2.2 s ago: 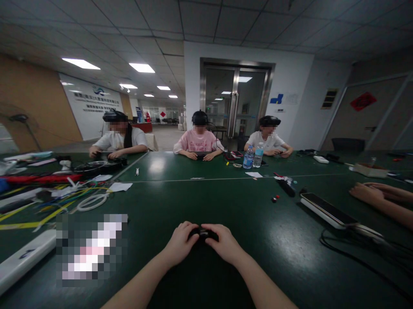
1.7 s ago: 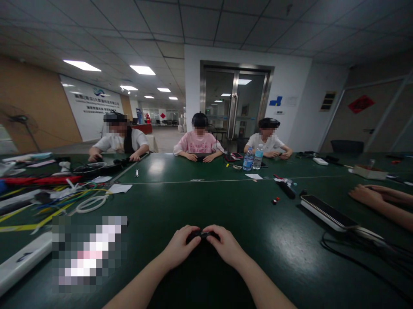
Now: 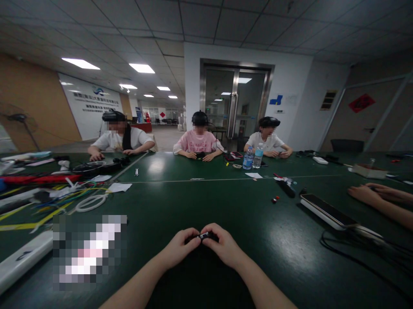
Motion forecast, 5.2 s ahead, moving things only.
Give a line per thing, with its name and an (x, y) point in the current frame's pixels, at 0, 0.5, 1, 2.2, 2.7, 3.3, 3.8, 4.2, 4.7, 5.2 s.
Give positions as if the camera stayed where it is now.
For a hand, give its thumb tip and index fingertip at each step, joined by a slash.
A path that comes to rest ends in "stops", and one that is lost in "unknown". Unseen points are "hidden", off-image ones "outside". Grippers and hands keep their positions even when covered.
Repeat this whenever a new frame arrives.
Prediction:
tiny dark device component: hidden hidden hidden (206, 231) (215, 219) (232, 207) (227, 210) (204, 228) (204, 230) hidden
left hand: (202, 238)/(203, 242) (202, 239)/(203, 237) (202, 239)/(203, 234) (201, 240)/(202, 233) stops
right hand: (204, 241)/(201, 236) (204, 239)/(202, 231) (205, 237)/(202, 232) (206, 236)/(203, 232) (216, 221)/(214, 215) (233, 209)/(231, 207) (227, 214)/(227, 207) (206, 234)/(203, 225) (207, 234)/(203, 228) (205, 239)/(201, 233)

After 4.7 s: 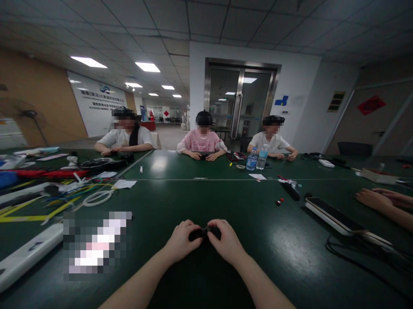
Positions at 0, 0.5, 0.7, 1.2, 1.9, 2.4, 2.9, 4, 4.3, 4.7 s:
right hand: (210, 233)/(207, 227) (208, 238)/(204, 232) (209, 242)/(204, 227) (211, 239)/(205, 229) (210, 236)/(205, 231) (209, 235)/(204, 232) (208, 236)/(202, 234) (207, 237)/(203, 233) (207, 238)/(204, 234) (214, 227)/(211, 222)

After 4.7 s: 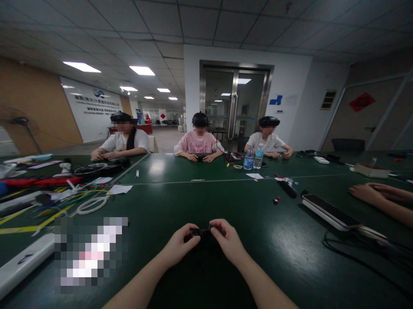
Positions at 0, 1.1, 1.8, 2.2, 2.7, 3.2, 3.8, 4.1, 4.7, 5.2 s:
tiny dark device component: (210, 226) (226, 212) (203, 232) hidden hidden hidden hidden hidden hidden hidden
right hand: (212, 229)/(209, 224) (226, 217)/(228, 208) (206, 237)/(203, 230) (205, 243)/(200, 235) (205, 242)/(200, 230) (205, 238)/(200, 232) (211, 240)/(204, 235) (212, 241)/(205, 235) (207, 240)/(205, 234) (208, 239)/(204, 234)

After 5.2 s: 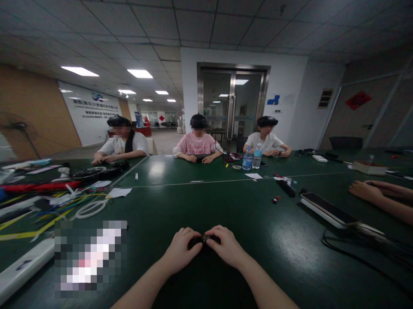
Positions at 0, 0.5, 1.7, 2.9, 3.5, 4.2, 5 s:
tiny dark device component: hidden hidden hidden (211, 225) (231, 210) (228, 211) (206, 233)
right hand: (207, 240)/(204, 235) (207, 239)/(204, 236) (208, 239)/(203, 236) (214, 227)/(211, 223) (232, 213)/(232, 208) (229, 215)/(228, 208) (210, 236)/(206, 228)

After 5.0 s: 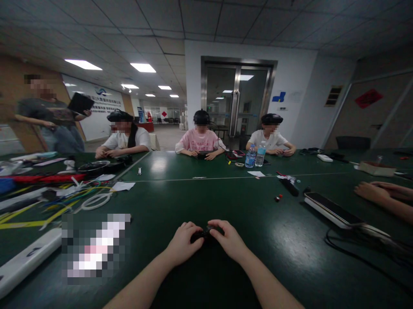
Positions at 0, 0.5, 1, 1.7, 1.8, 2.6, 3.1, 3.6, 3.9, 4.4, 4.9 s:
right hand: (212, 231)/(208, 223) (209, 238)/(206, 233) (211, 240)/(206, 231) (208, 237)/(203, 232) stops

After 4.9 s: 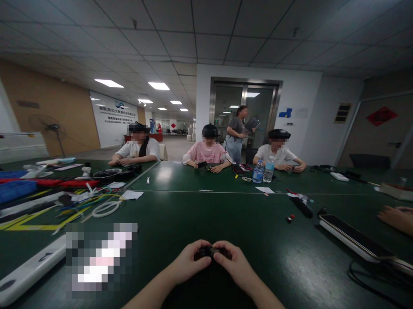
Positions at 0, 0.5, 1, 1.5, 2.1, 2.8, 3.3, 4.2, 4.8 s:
tiny dark device component: hidden hidden (226, 235) (236, 228) (220, 243) (213, 251) hidden hidden hidden
right hand: (213, 255)/(211, 250) (214, 251)/(211, 246) (227, 237)/(225, 231) (239, 230)/(237, 224) (221, 246)/(218, 237) (215, 255)/(211, 250) (213, 255)/(211, 252) (214, 257)/(211, 254) (216, 258)/(211, 254)

